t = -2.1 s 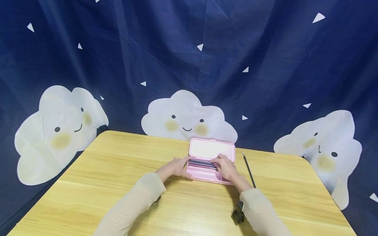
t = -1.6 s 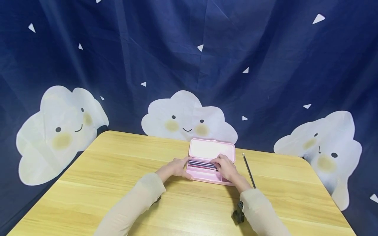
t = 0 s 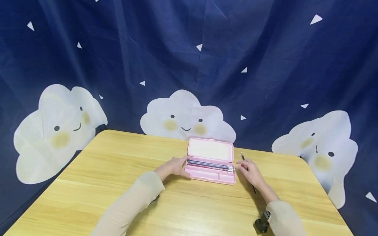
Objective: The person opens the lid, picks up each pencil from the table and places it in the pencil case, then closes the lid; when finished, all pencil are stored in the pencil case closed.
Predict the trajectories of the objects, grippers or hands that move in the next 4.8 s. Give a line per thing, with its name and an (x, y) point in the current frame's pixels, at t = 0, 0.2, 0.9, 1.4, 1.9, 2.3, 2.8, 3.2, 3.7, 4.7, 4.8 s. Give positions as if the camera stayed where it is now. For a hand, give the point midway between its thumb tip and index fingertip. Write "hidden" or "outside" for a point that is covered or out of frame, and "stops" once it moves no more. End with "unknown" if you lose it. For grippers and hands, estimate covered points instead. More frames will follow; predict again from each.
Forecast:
dark pencil with eraser tip: (248, 172) (248, 172) (248, 173) (246, 167) (244, 156) (230, 160) (216, 164) (208, 164) stops
right hand: (237, 166) (241, 166) (246, 172) (249, 171) (247, 162) (233, 163) (221, 166) (214, 167) (211, 167) (215, 167) (214, 167)

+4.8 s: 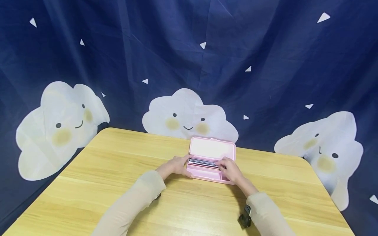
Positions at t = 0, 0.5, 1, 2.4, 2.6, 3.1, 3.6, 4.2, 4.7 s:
right hand: (216, 167) (220, 163) (231, 158) (238, 150) (238, 149) (240, 152) (239, 160) (237, 171) (235, 172)

